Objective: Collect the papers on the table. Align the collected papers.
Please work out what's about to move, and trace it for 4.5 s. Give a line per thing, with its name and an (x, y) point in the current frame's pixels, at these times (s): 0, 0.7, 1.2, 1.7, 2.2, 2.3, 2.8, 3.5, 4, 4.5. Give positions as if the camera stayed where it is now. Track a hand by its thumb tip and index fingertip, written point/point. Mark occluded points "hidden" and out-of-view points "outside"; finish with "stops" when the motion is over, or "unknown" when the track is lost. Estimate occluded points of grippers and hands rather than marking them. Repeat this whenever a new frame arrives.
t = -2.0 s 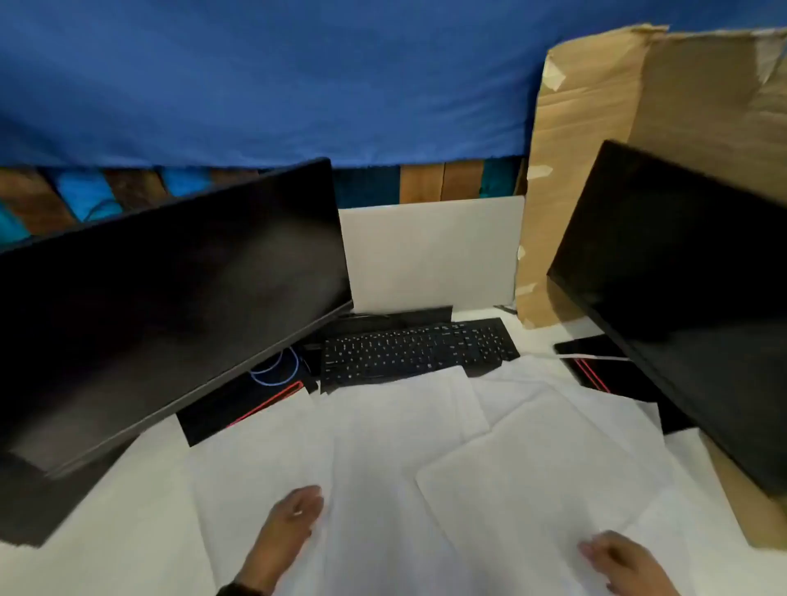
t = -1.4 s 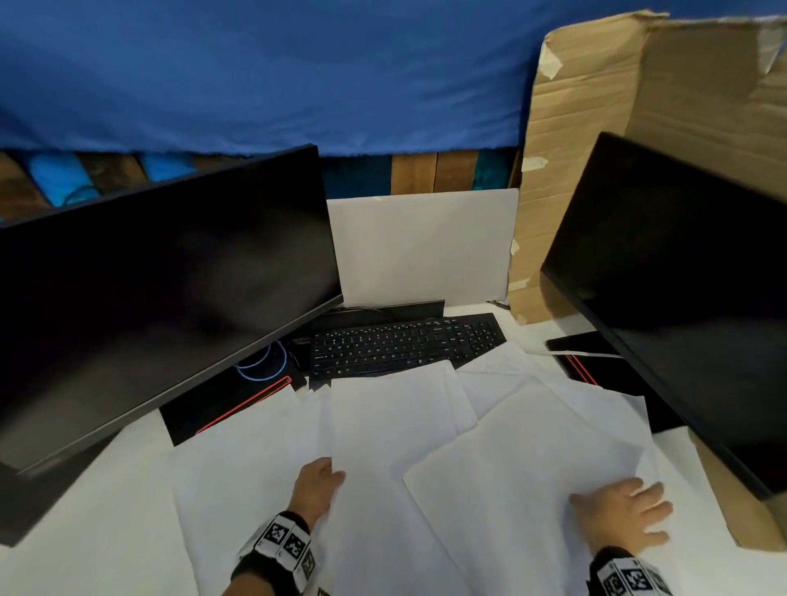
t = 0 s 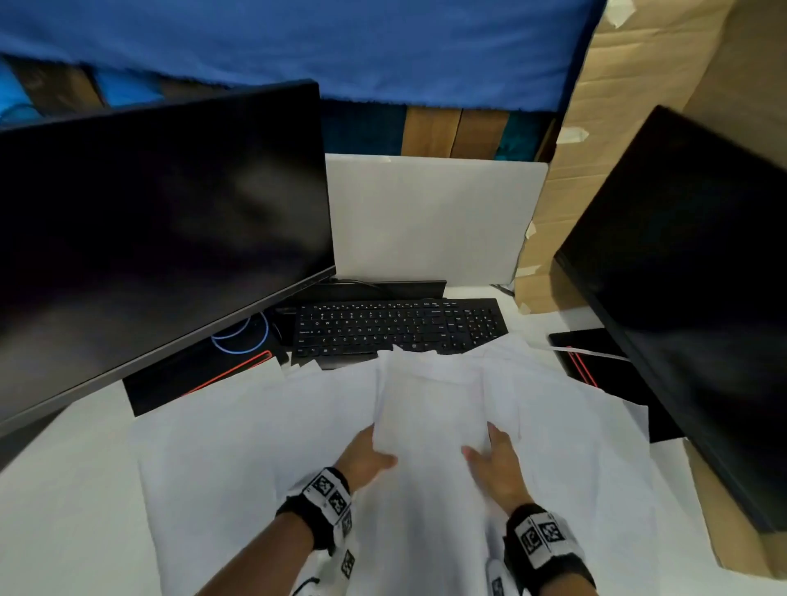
stack of white paper sheets: (430, 461) (453, 384) (423, 433) (379, 428) (374, 492) (369, 500) (365, 473) (306, 371) (341, 338) (354, 430)
left hand: (397, 460)/(397, 434) (380, 407)/(377, 360) (327, 429)/(323, 419) (279, 454)/(277, 433) (203, 513)/(183, 509) (228, 516)/(222, 509) (202, 494)/(196, 474) (208, 417)/(193, 390) (261, 422)/(243, 407) (288, 459)/(267, 410)
right hand: (458, 450)/(477, 432) (496, 411)/(515, 379) (459, 452)/(469, 415) (389, 463)/(400, 440) (431, 471)/(436, 464) (427, 476)/(434, 471) (440, 457)/(446, 450) (422, 396)/(412, 414) (446, 447)/(434, 348) (396, 431)/(404, 400)

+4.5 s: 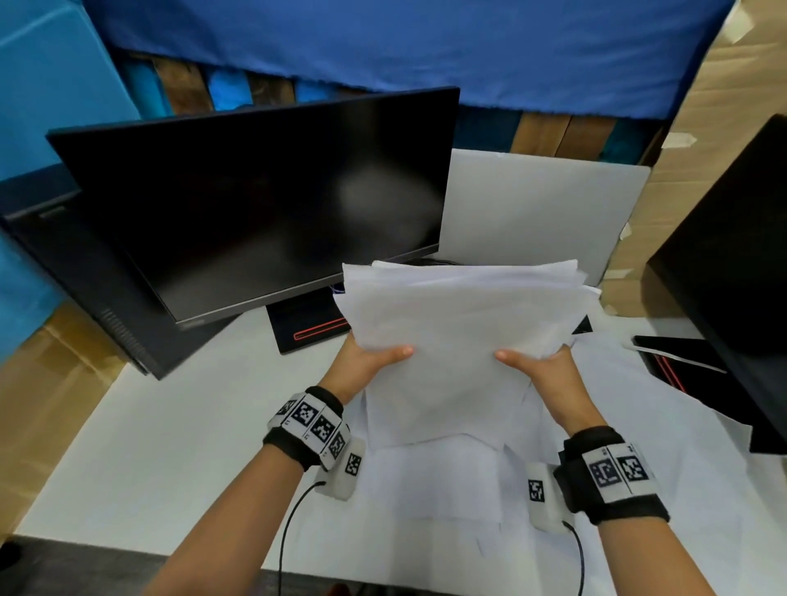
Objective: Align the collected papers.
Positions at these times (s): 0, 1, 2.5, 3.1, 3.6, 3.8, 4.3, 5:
stack of white paper sheets: (457, 350) (444, 327) (450, 347) (439, 348) (538, 305) (540, 288) (531, 336) (543, 330)
left hand: (415, 350)/(403, 313) (400, 352)/(403, 346) (413, 369)/(413, 366) (405, 368)/(403, 363) (451, 310)/(454, 308) (472, 326)/(465, 309) (469, 332)/(457, 310) (484, 328)/(481, 309)
right hand: (494, 353)/(505, 327) (568, 408)/(584, 393) (675, 443)/(690, 446) outside (597, 355)/(596, 340) (588, 355)/(595, 339) (637, 331)/(641, 320) (613, 349)/(610, 327)

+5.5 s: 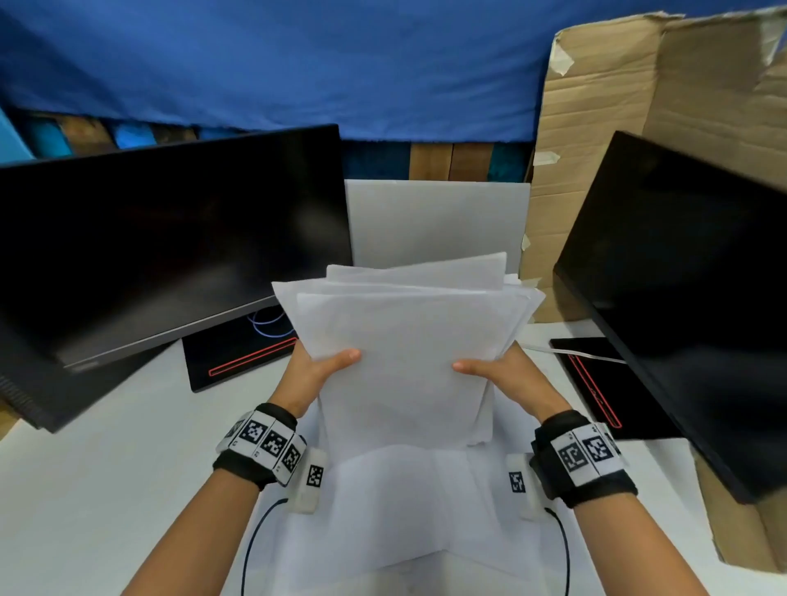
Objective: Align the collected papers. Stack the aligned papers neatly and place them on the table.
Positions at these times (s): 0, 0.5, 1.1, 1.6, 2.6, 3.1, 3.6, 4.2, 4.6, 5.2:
stack of white paper sheets: (406, 356) (405, 362) (459, 351) (456, 346) (382, 323) (409, 338) (399, 382) (325, 396) (323, 399) (313, 405)
left hand: (366, 356)/(354, 318) (361, 362)/(353, 323) (300, 396)/(288, 388) (340, 454)/(331, 449) (319, 321)/(320, 309) (354, 342)/(353, 313) (343, 352)/(340, 315) (281, 410)/(284, 408) (278, 413)/(278, 408) (269, 419)/(272, 419)
right hand: (450, 362)/(458, 321) (446, 357)/(453, 321) (491, 369)/(499, 352) (483, 395)/(489, 391) (471, 350)/(462, 340) (452, 353)/(462, 325) (448, 348)/(455, 322) (490, 454)/(558, 437) (490, 448)/(552, 447) (488, 445)/(486, 429)

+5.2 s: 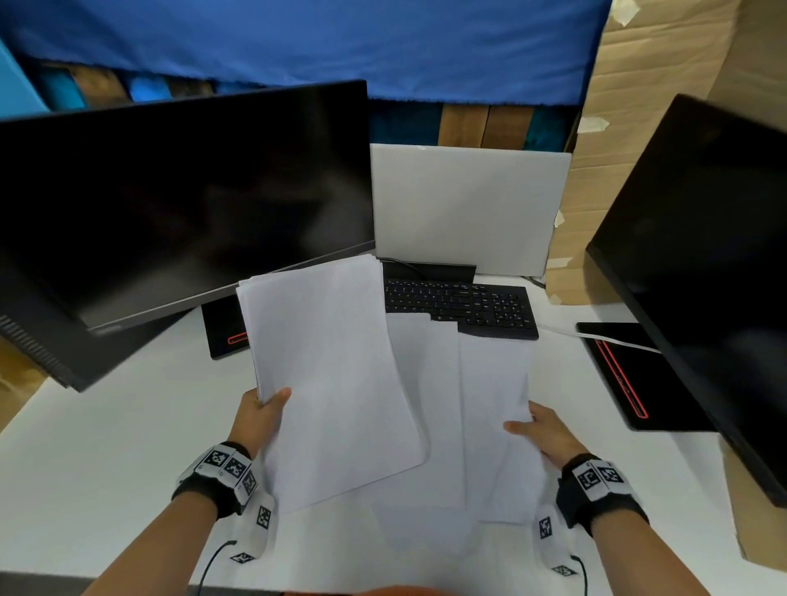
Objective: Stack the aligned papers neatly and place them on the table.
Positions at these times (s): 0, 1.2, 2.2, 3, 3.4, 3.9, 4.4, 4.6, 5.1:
stack of white paper sheets: (332, 379) (303, 375) (300, 363) (427, 287) (430, 332) (428, 333) (428, 328) (428, 336) (423, 339)
left hand: (288, 391)/(290, 390) (259, 396)/(260, 393) (261, 383)/(260, 380) (357, 314)/(352, 294) (373, 327)/(364, 298) (382, 324)/(381, 292) (380, 294)/(373, 266) (370, 284)/(374, 256) (383, 292)/(382, 271)
right hand: (508, 428)/(505, 412) (466, 431)/(472, 427) (582, 360)/(591, 348) (476, 343)/(487, 323) (478, 346)/(493, 318) (458, 333)/(470, 297) (472, 300)/(486, 276) (481, 281)/(495, 263) (449, 281)/(466, 207)

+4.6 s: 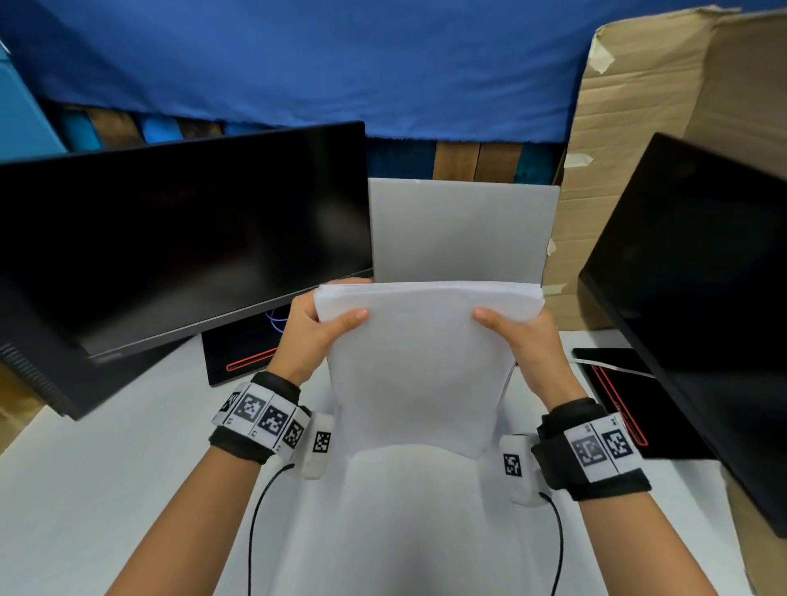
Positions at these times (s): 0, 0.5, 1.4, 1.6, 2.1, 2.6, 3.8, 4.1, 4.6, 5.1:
stack of white paper sheets: (422, 362) (418, 366) (438, 330) (435, 360) (424, 379) (403, 390) (424, 354) (426, 377) (424, 375) (421, 344)
left hand: (366, 312)/(370, 286) (378, 319)/(378, 299) (357, 342)/(354, 319) (358, 361)/(355, 341) (348, 386)/(344, 368) (375, 363)/(369, 376) (375, 324)/(366, 296) (381, 338)/(376, 310) (381, 341)/(372, 303) (361, 297)/(364, 282)
right hand: (473, 309)/(486, 292) (441, 308)/(457, 238) (507, 335)/(507, 319) (503, 358)/(516, 341) (496, 367)/(542, 334) (426, 329)/(434, 341) (499, 307)/(481, 292) (508, 350)/(477, 314) (493, 340)/(476, 298) (476, 286)/(484, 279)

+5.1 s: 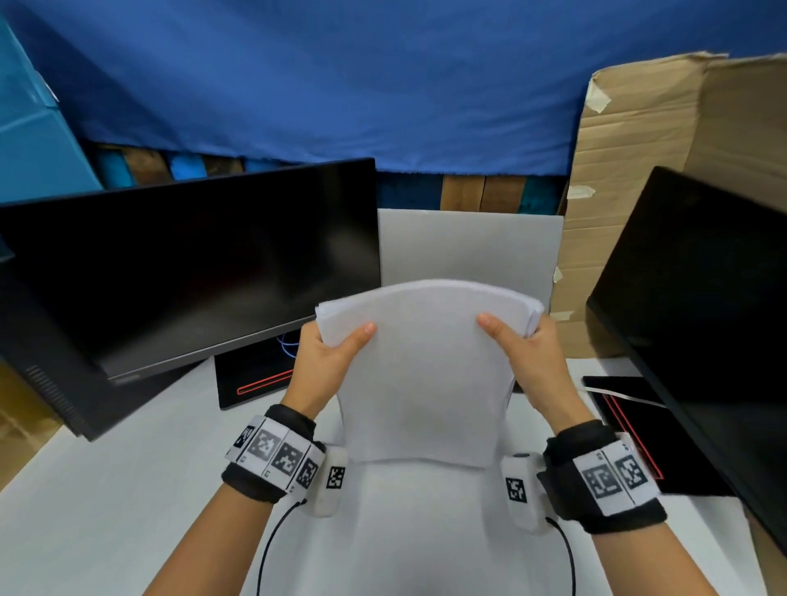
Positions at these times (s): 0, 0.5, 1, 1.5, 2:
stack of white paper sheets: (427, 371) (425, 394) (396, 395) (334, 466) (324, 470)
left hand: (369, 325)/(371, 311) (383, 373)/(377, 350) (353, 393)/(352, 374) (285, 449)/(283, 433) (281, 445)/(273, 432)
right hand: (480, 315)/(487, 308) (461, 378)/(470, 355) (433, 399)/(436, 383) (375, 445)/(393, 433) (365, 451)/(387, 443)

